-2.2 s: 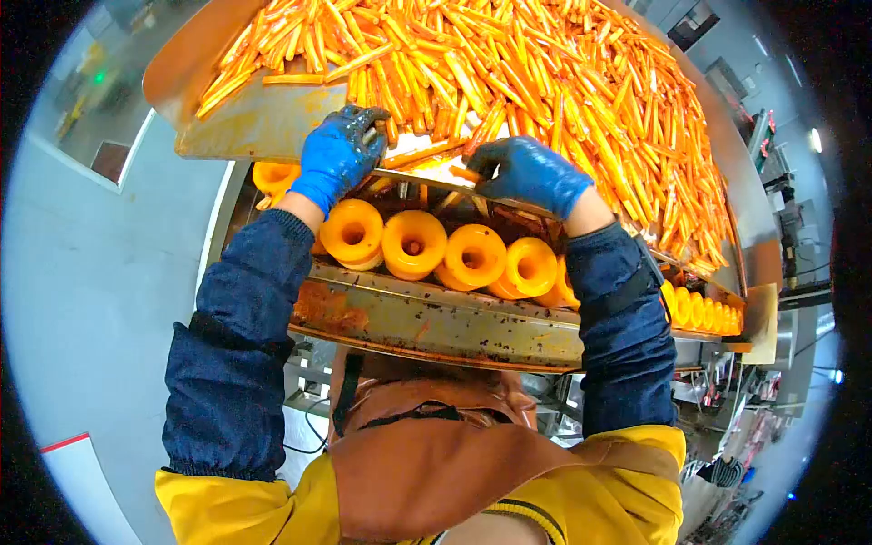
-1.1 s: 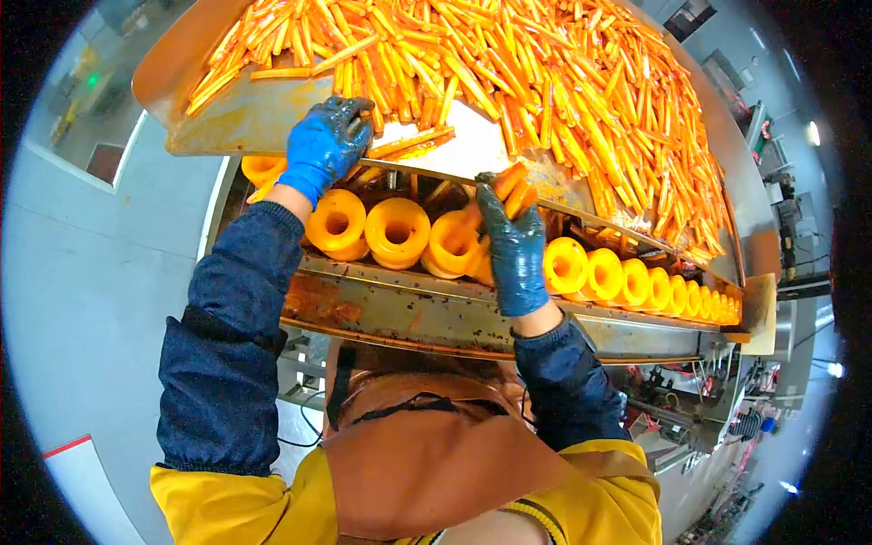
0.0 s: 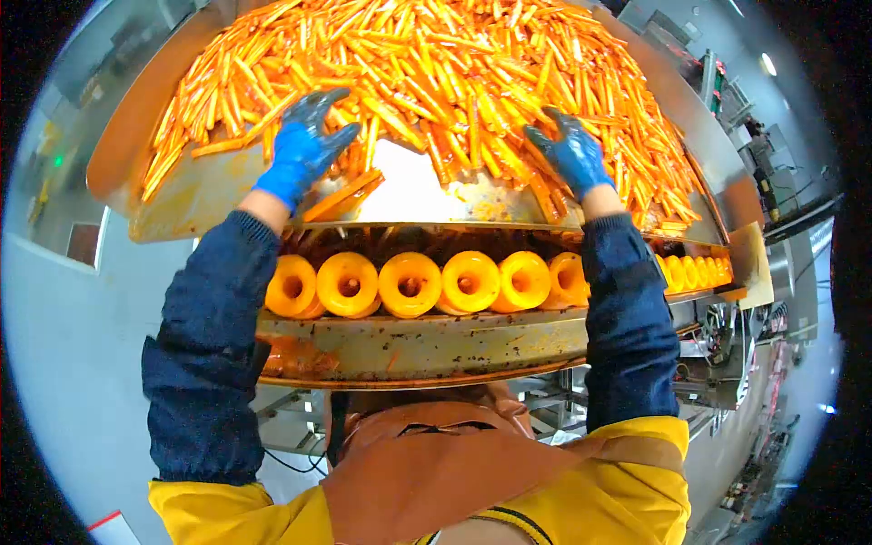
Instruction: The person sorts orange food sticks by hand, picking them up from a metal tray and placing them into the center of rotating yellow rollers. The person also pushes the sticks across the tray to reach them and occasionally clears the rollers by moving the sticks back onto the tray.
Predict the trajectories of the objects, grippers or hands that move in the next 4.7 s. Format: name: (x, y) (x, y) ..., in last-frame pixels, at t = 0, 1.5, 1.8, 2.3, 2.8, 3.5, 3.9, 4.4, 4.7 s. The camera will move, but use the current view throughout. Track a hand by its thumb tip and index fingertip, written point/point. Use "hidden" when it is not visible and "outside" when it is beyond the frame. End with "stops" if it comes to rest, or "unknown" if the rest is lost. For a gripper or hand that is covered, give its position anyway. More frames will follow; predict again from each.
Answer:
bunch of orange food sticks: (542, 174) (502, 250) (487, 257) (452, 240) (401, 270) hidden hidden hidden hidden
bunch of orange food sticks: hidden hidden hidden hidden hidden (531, 126) (500, 212) (501, 250) (541, 257)
large pile of orange food sticks: (429, 89) (450, 123) stops
left hand: (356, 128)/(344, 92) (352, 192)/(352, 154) stops
right hand: (525, 131)/(539, 111) (497, 222)/(483, 220) (466, 280)/(458, 272) (442, 215)/(437, 197) (385, 274)/(387, 257) (521, 133)/(532, 123) (493, 202)/(477, 179) (492, 255)/(493, 231) (524, 261)/(520, 239)

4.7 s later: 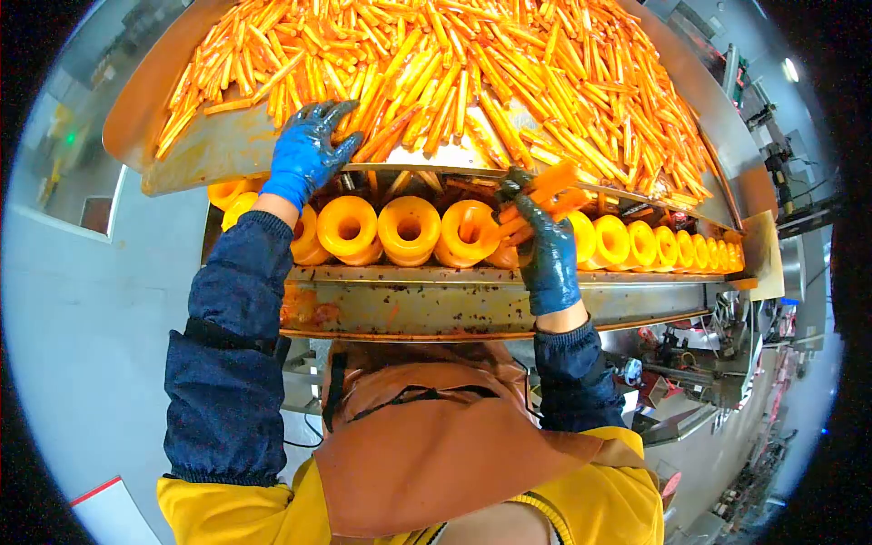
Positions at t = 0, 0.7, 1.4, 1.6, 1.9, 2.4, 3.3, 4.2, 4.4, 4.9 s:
bunch of orange food sticks: (540, 202) (510, 211) (518, 211) (511, 204) (442, 220) hidden hidden hidden hidden hidden
bunch of orange food sticks: hidden hidden hidden hidden hidden (542, 126) (526, 202) (538, 211) (497, 211) (501, 220)
right hand: (521, 204)/(519, 184) (508, 207)/(506, 188) (509, 209)/(514, 182) (476, 202)/(479, 187) (424, 219)/(436, 193) (540, 140)/(547, 119) (531, 186)/(523, 175) (540, 204)/(535, 180) (491, 203)/(487, 181) (490, 229)/(482, 205)

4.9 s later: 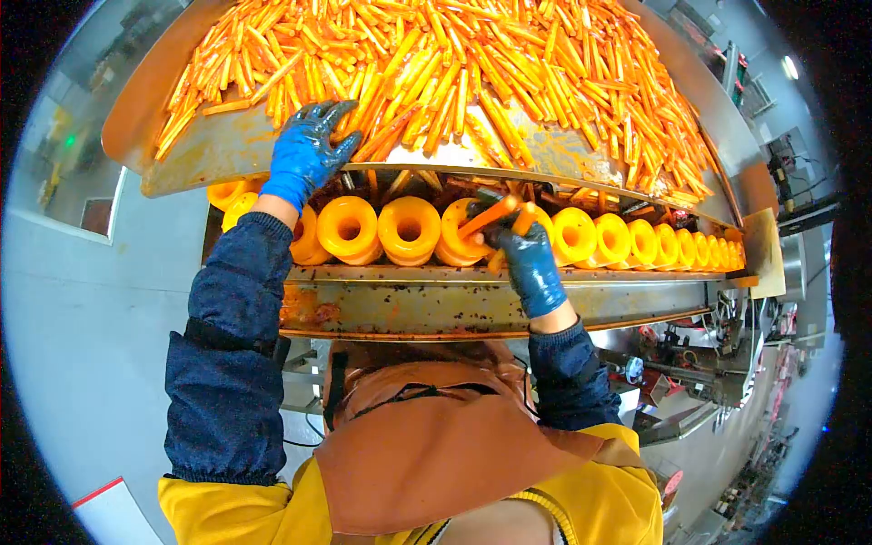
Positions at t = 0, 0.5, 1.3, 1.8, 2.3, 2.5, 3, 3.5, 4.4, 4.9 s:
bunch of orange food sticks: (501, 219) (535, 246) (500, 219) hidden hidden hidden hidden hidden hidden hidden
bunch of orange food sticks: hidden hidden hidden (488, 107) (551, 163) (529, 191) (529, 211) hidden hidden hidden
bunch of orange food sticks: hidden hidden hidden (415, 87) (397, 87) (351, 73) (296, 99) (279, 139) (354, 278) (295, 219)
orange food stick: hidden hidden hidden hidden hidden hidden hidden (361, 181) (443, 194) hidden
left hand: (357, 135)/(352, 102) (356, 135)/(353, 102) (356, 137)/(352, 105) (450, 116)/(419, 77) (423, 70)/(412, 58) (371, 48)/(367, 47) (296, 73)/(306, 70) (289, 140)/(283, 114) (362, 287)/(371, 267) (308, 203)/(309, 178)
right hand: (490, 228)/(482, 204) (515, 244)/(517, 226) (491, 192)/(488, 185) (482, 113)/(494, 103) (561, 140)/(555, 131) (506, 189)/(505, 172) (523, 192)/(537, 160) (399, 216)/(404, 195) (426, 177)/(423, 176) (472, 189)/(476, 169)

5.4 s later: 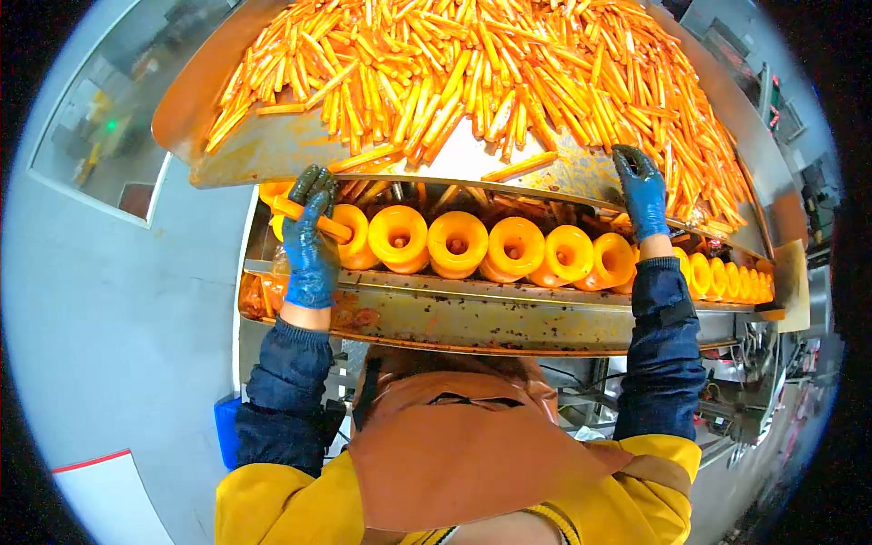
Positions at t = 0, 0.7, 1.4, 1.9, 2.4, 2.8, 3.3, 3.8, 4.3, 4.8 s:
bunch of orange food sticks: (439, 129) (461, 98) (330, 220) (289, 222) (255, 213) (282, 194) hidden hidden hidden hidden
pair of orange food sticks: (365, 159) (365, 159) (365, 159) (365, 159) (365, 159) (365, 159) (358, 132) hidden hidden hidden
bunch of orange food sticks: hidden hidden hidden hidden hidden hidden hidden hidden (417, 124) (312, 151)
left hand: (321, 197)/(316, 172) (462, 124)/(447, 110) (351, 215)/(347, 202) (310, 211)/(308, 185) (274, 194)/(269, 172) (299, 183)/(285, 167) (352, 143)/(347, 131) (333, 157)/(330, 142) (437, 118)/(424, 111) (325, 147)/(330, 142)

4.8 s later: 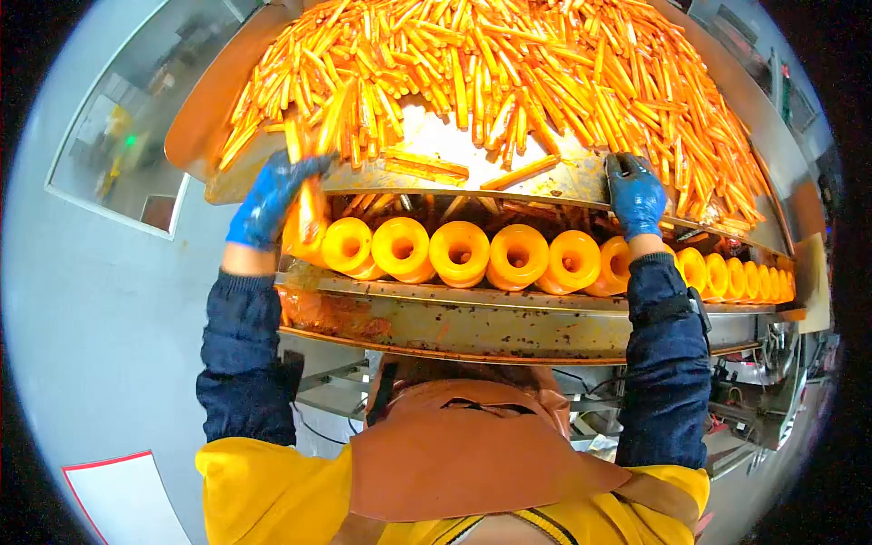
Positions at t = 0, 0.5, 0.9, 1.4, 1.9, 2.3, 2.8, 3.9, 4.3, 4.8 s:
bunch of orange food sticks: (309, 170) (323, 215) (301, 218) (257, 222) hidden hidden hidden hidden hidden hidden
pair of orange food sticks: (425, 168) (425, 168) (425, 168) (425, 168) (425, 168) (448, 173) (288, 223) hidden hidden hidden
bunch of orange food sticks: hidden hidden hidden hidden hidden hidden hidden (324, 149) (283, 202) (386, 331)
left hand: (320, 166)/(328, 160) (324, 233)/(331, 212) (293, 201)/(306, 184) (263, 205)/(261, 186) (367, 187)/(363, 157) (463, 185)/(453, 165) (274, 212)/(272, 208) (332, 127)/(328, 111) (283, 193)/(295, 184) (396, 344)/(413, 306)
right hand: (614, 157)/(621, 157) (611, 157)/(621, 159) (613, 157)/(621, 159) (612, 158)/(620, 159) (614, 157)/(620, 161) (614, 156)/(621, 160) (613, 157)/(620, 157) (613, 156)/(620, 159) (614, 157)/(624, 161) (408, 295)/(400, 295)

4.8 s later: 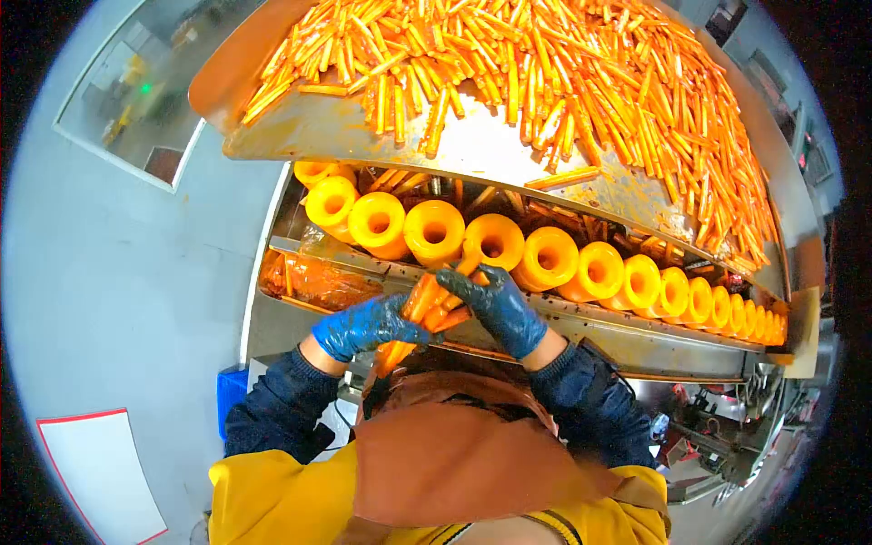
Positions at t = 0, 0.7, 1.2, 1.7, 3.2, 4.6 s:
bunch of orange food sticks: (414, 316) (325, 248) (346, 190) (368, 187) (377, 193) hidden
orange food stick: (458, 279) (467, 215) hidden hidden hidden hidden
left hand: (426, 331)/(444, 294) (338, 249)/(337, 223) (371, 199)/(363, 180) (399, 196)/(391, 179) (416, 203)/(413, 173) (442, 36)/(442, 17)
right hand: (447, 282)/(435, 281) (472, 183)/(471, 169) (524, 226)/(525, 206) (580, 221)/(579, 208) (564, 262)/(563, 248) (685, 91)/(701, 96)

